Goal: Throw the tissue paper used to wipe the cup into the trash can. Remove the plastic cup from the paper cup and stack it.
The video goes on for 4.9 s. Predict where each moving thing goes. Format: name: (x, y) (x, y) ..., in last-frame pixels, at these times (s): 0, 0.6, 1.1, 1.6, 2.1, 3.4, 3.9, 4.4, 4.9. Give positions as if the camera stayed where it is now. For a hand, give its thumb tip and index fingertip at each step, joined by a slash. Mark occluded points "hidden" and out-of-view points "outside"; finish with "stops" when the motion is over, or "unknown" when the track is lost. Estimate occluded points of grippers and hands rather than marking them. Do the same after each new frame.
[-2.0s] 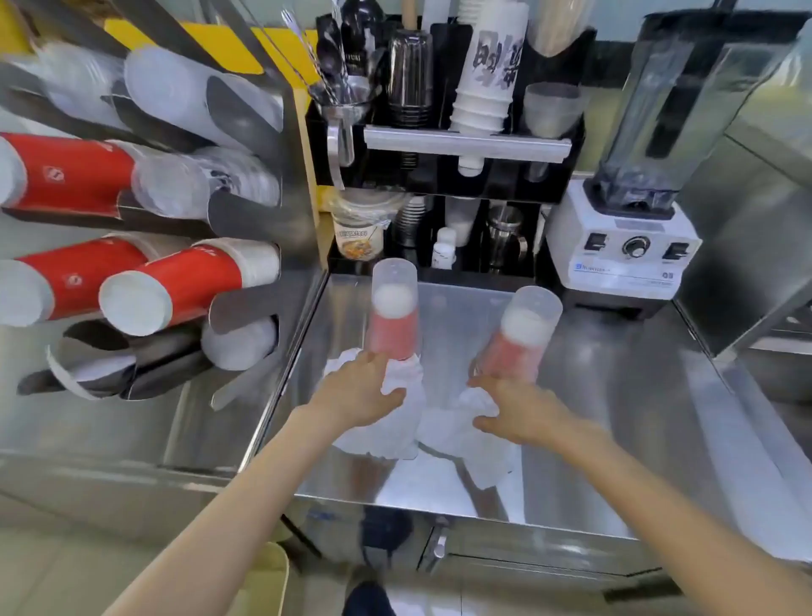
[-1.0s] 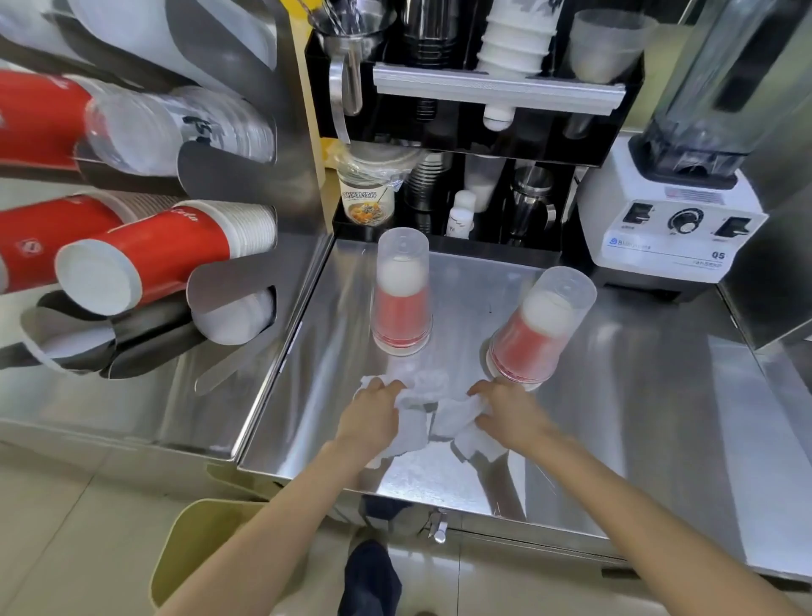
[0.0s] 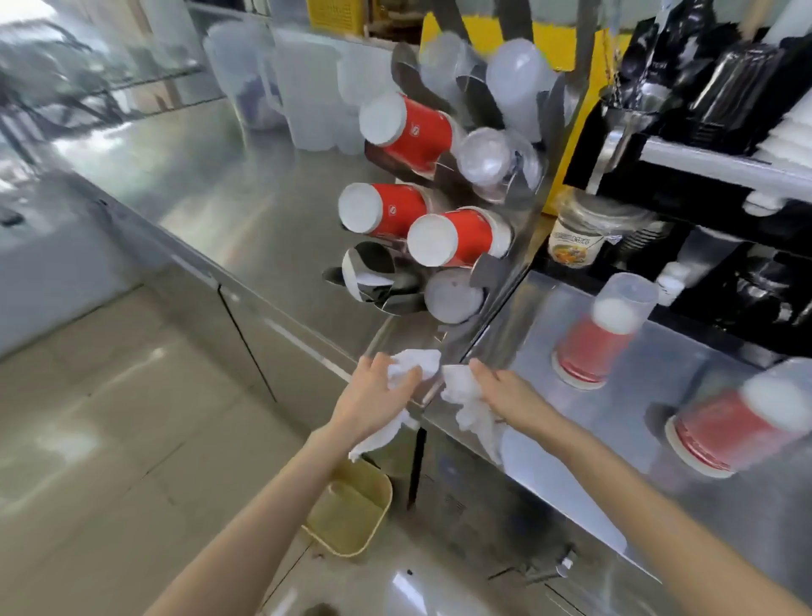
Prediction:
white tissue paper: (403, 387) (261, 391) (269, 435) (314, 489) (326, 499) (287, 494) (287, 494) hidden hidden
white tissue paper: (469, 401) (305, 388) (295, 417) (339, 485) (348, 496) (319, 507) (319, 507) hidden hidden
left hand: (417, 367)/(397, 361) (257, 384)/(269, 375) (266, 423)/(283, 414) (304, 480)/(308, 466) (322, 491)/(320, 478) (274, 363)/(272, 314) (367, 356)/(380, 297) (524, 365)/(540, 301) (602, 355)/(580, 301)
right hand: (464, 361)/(464, 399) (314, 388)/(319, 365) (299, 413)/(305, 403) (343, 479)/(346, 469) (343, 498)/(352, 484) (290, 379)/(317, 325) (404, 379)/(448, 319) (551, 404)/(610, 349) (627, 356)/(672, 313)

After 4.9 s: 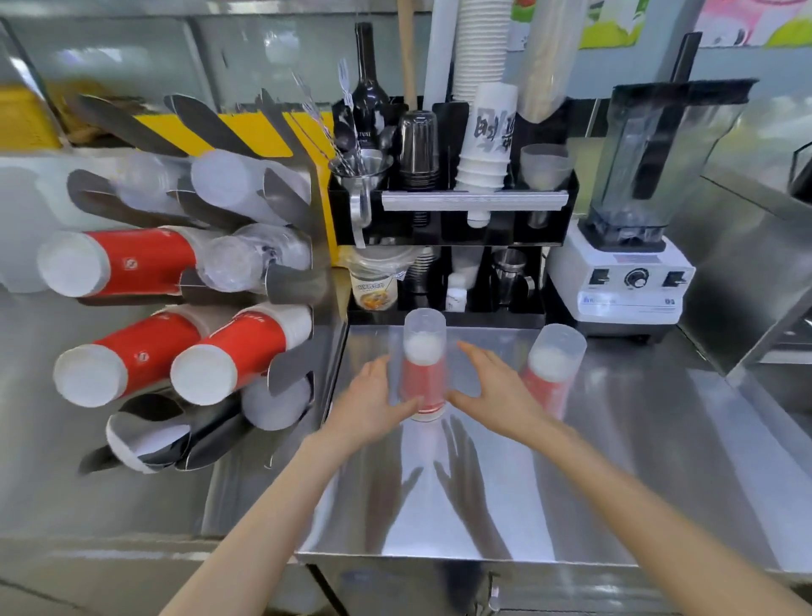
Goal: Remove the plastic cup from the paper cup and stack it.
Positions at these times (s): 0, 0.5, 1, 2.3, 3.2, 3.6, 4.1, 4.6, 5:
tall frosted plastic cup: (424, 358) (424, 355) (428, 335) (460, 430) (461, 442) (461, 442) (461, 442) (461, 442) hidden
tall frosted plastic cup: (551, 370) (551, 370) (551, 370) (551, 370) (545, 375) (545, 360) (534, 293) (461, 381) (411, 416)
red paper cup: (424, 377) (429, 382) (432, 377) (428, 355) stops
left hand: (426, 397)/(391, 352) (439, 380)/(403, 351) (439, 352)/(407, 330) (472, 450)/(449, 401) (567, 361)/(541, 325) (568, 345)/(547, 317) (557, 286)/(530, 243) (475, 376)/(453, 338) (423, 411)/(401, 376)
right hand: (444, 388)/(458, 333) (413, 345)/(438, 305) (419, 321)/(431, 292) (454, 432)/(467, 378) (551, 385)/(571, 348) (549, 366)/(563, 336) (536, 311)/(550, 261) (460, 401)/(466, 355) (412, 428)/(418, 385)

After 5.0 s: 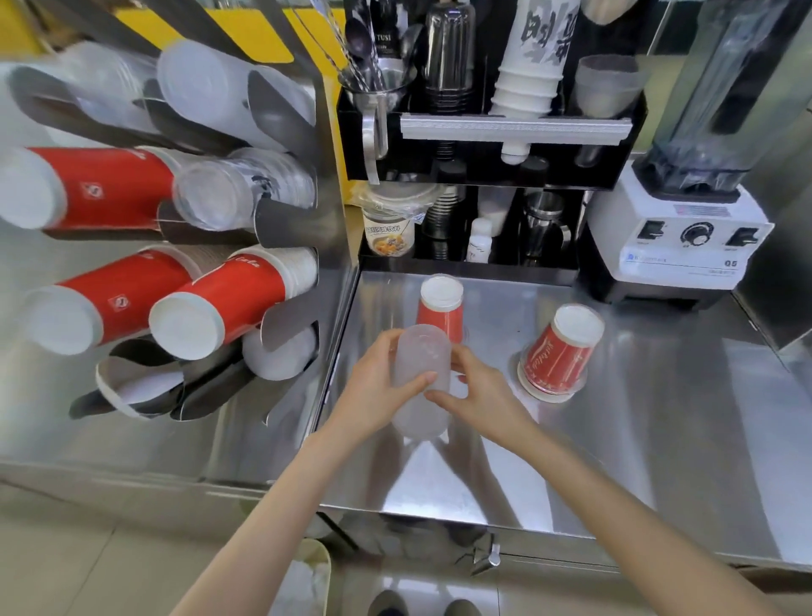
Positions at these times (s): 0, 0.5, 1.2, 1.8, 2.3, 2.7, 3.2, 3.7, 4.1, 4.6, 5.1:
clear plastic cup: (440, 309) (440, 309) (438, 317) (435, 304) (493, 265) (550, 382) (545, 425) stops
clear plastic cup: (560, 353) (560, 353) (560, 353) (560, 353) (560, 353) (560, 353) (560, 353) (560, 353) (568, 345) (566, 340) (565, 332)
left hand: (434, 376)/(412, 335) (424, 345)/(402, 314) (428, 277)/(423, 302) (430, 266)/(440, 290) (489, 229)/(492, 210) (565, 387)/(558, 340) (563, 423)/(553, 382) (557, 361)/(535, 327) (569, 366)/(541, 327) (570, 354)/(542, 323) (570, 349)/(538, 318)
right hand: (421, 392)/(430, 345) (428, 397)/(426, 348) (432, 320)/(451, 280) (429, 301)/(445, 272) (488, 279)/(508, 220) (551, 399)/(563, 342) (547, 434)/(567, 383) (586, 377)/(611, 341) (560, 345)/(588, 308) (563, 333)/(584, 303) (559, 328)/(579, 295)

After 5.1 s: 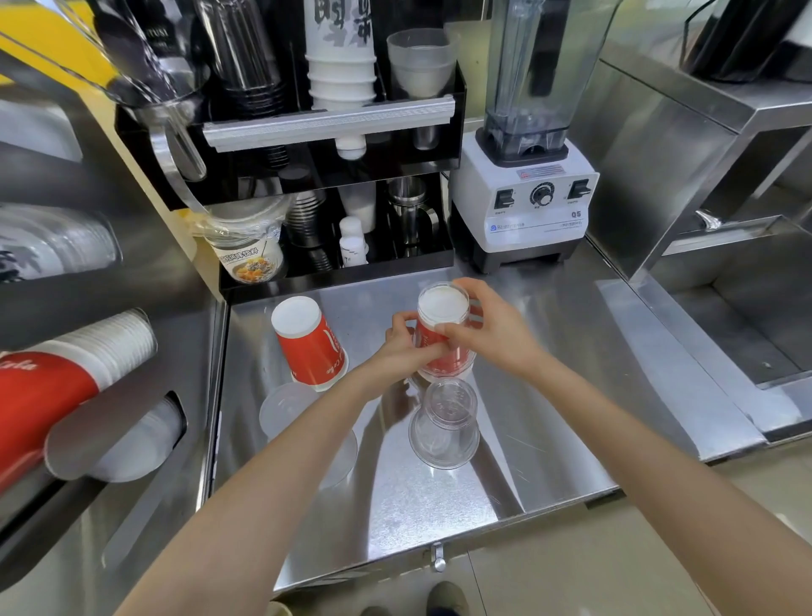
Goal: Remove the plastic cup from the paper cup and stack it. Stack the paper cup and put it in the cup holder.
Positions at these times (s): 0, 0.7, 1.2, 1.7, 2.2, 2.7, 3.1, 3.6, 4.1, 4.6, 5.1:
clear plastic cup: (444, 326) (460, 315) (448, 414) (449, 423) stops
red paper cup: (444, 338) (443, 345) (443, 345) (443, 345) (444, 343) (437, 328) (315, 246) (280, 305) (298, 342) (301, 343) (285, 321)
left hand: (453, 341)/(420, 314) (459, 364)/(434, 307) (449, 438)/(424, 389) (449, 445)/(430, 388) (445, 342)/(429, 293) (433, 323)/(418, 279) (321, 242)/(287, 188) (280, 302)/(255, 265) (296, 342)/(277, 311) (291, 361)/(260, 336) (250, 310)/(279, 315)
right hand: (434, 328)/(447, 286) (459, 332)/(477, 252) (441, 422)/(451, 357) (449, 415)/(454, 367) (468, 347)/(477, 306) (447, 322)/(447, 281) (324, 236)/(326, 185) (284, 300)/(282, 259) (303, 341)/(302, 302) (293, 352)/(300, 302) (280, 332)/(282, 269)

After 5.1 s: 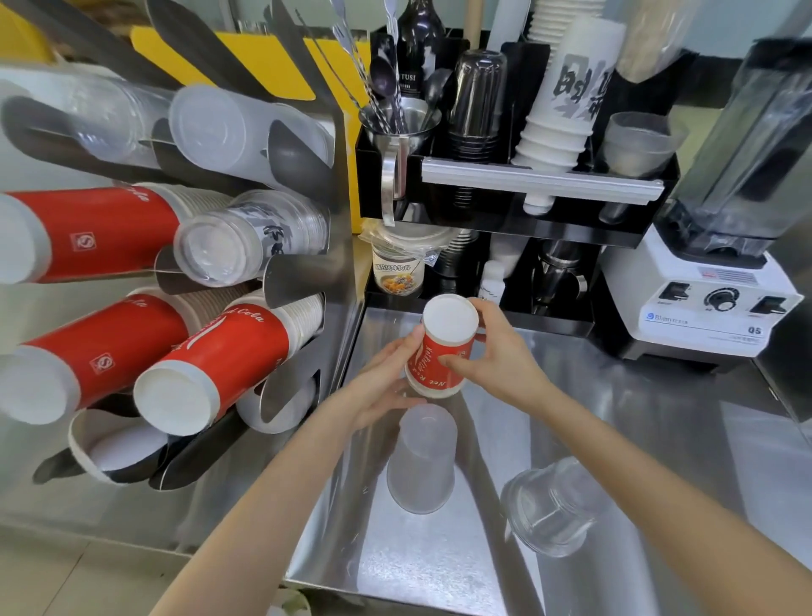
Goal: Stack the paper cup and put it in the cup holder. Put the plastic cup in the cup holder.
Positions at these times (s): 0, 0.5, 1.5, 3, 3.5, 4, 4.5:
tall frosted plastic cup: (422, 457) (422, 457) (422, 457) (422, 457) (425, 457) (429, 453) (441, 364)
red paper cup: (441, 345) (419, 316) (135, 402) (208, 371) stops
left hand: (428, 329)/(430, 336) (415, 350)/(392, 285) (67, 455)/(104, 386) (354, 409)/(315, 327) (436, 501)/(389, 412) (431, 488)/(406, 434) (439, 403)/(414, 335)
right hand: (439, 355)/(456, 299) (408, 363)/(432, 258) (124, 463)/(71, 321) (366, 418)/(361, 318) (420, 471)/(447, 386) (420, 477)/(434, 413) (423, 408)/(439, 325)

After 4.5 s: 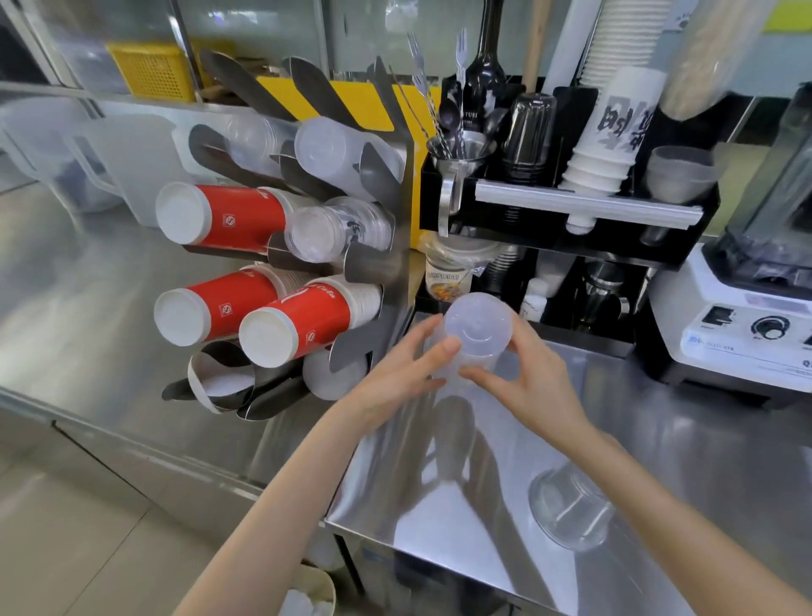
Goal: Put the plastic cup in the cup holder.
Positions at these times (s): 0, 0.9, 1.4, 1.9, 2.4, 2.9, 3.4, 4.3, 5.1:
tall frosted plastic cup: (475, 335) (326, 73) (294, 83) (328, 128) (338, 143) (334, 150) stops
clear plastic cup: (574, 504) (574, 504) (574, 504) (574, 504) (574, 504) (574, 504) (574, 504) (584, 496) (567, 461)
left hand: (468, 345)/(455, 316) (280, 63)/(300, 50) (271, 64)/(286, 46) (309, 122)/(298, 89) (327, 143)/(308, 96) (451, 209)/(437, 131) (565, 351)/(563, 272) (567, 532)/(541, 460) (571, 468)/(542, 441)
right hand: (457, 368)/(475, 299) (314, 125)/(334, 18) (294, 122)/(298, 24) (328, 158)/(330, 81) (339, 166)/(351, 93) (457, 227)/(474, 153) (593, 367)/(628, 294) (575, 524)/(606, 470) (550, 476)/(575, 431)

